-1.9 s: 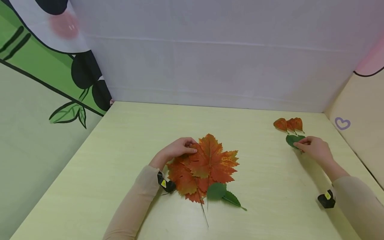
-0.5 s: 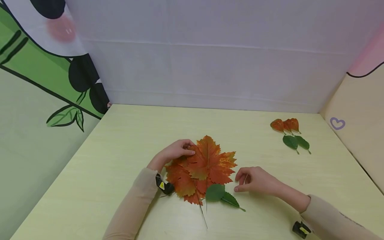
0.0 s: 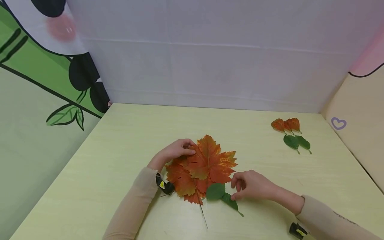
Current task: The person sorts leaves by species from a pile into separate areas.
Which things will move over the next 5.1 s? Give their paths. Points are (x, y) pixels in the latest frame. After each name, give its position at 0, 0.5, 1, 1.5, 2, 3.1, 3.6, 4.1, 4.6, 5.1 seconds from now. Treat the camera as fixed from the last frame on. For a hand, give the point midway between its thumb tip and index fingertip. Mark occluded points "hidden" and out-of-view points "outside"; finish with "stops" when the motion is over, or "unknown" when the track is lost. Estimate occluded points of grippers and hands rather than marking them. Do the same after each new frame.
narrow dark green leaf: (230, 201) (232, 205) (234, 204) (242, 186) (252, 172) (278, 144) (282, 141) stops
right hand: (227, 193) (224, 198) (227, 200) (238, 184) (246, 170) (273, 145) (277, 142) (277, 140) (272, 144) (245, 160)

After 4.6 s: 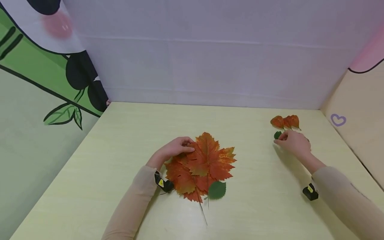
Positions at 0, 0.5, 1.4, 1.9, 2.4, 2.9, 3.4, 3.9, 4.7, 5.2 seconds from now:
round serrated green leaf: (217, 190) (217, 190) (216, 192) (216, 193) (226, 192) (225, 191) (233, 186) (243, 175) (256, 154) (262, 139)
right hand: (271, 142) (243, 157) (207, 187) (207, 194) (218, 189) (217, 195) (229, 190) (242, 178) (254, 154) (261, 141)

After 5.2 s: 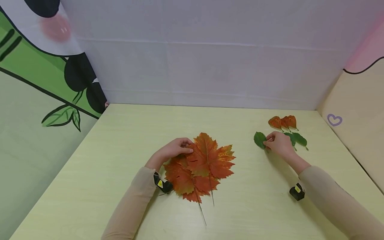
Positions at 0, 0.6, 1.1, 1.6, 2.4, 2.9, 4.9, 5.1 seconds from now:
orange maple leaf with short stem: (207, 157) (207, 157) (207, 157) (208, 156) (188, 136) (168, 125) hidden (141, 122)
orange maple leaf with long straight stem: (184, 177) (184, 177) (184, 177) (184, 177) (184, 177) (192, 170) (195, 164) (196, 163)
left hand: (189, 149) (189, 149) (189, 149) (190, 149) (171, 130) (151, 120) unknown
right hand: (259, 142) (265, 139) (264, 139) (249, 145) (220, 158) (200, 161) (205, 160) (206, 160)

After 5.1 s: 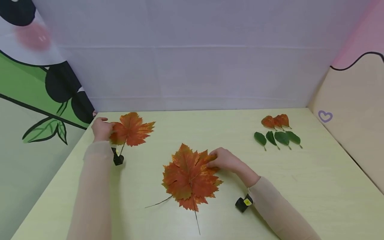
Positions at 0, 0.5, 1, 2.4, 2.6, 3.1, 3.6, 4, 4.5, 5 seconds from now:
orange maple leaf with curved stem: (191, 201) (191, 201) (191, 201) (191, 182) (191, 181) (188, 186) (178, 173) (171, 157) (168, 137) (168, 129)
orange maple leaf with long straight stem: (190, 173) (191, 173) (195, 172) (221, 159) (221, 159) (221, 159) (223, 158) (222, 158) stops
left hand: (107, 122) (108, 125) (124, 125) (181, 163) (179, 164) (176, 163) (165, 150) (155, 138) (147, 126) (148, 119)
right hand: (201, 165) (201, 162) (207, 159) (231, 152) stops

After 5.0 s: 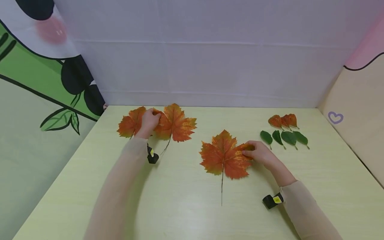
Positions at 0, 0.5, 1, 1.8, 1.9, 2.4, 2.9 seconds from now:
orange maple leaf with long straight stem: (224, 156) (224, 156) (224, 156) (224, 153) (225, 149) (227, 132) (225, 123)
left hand: (156, 114) (157, 114) (161, 116) (163, 123) stops
right hand: (237, 151) (235, 151) (236, 151) (235, 144) (234, 140) (235, 122) (235, 116)

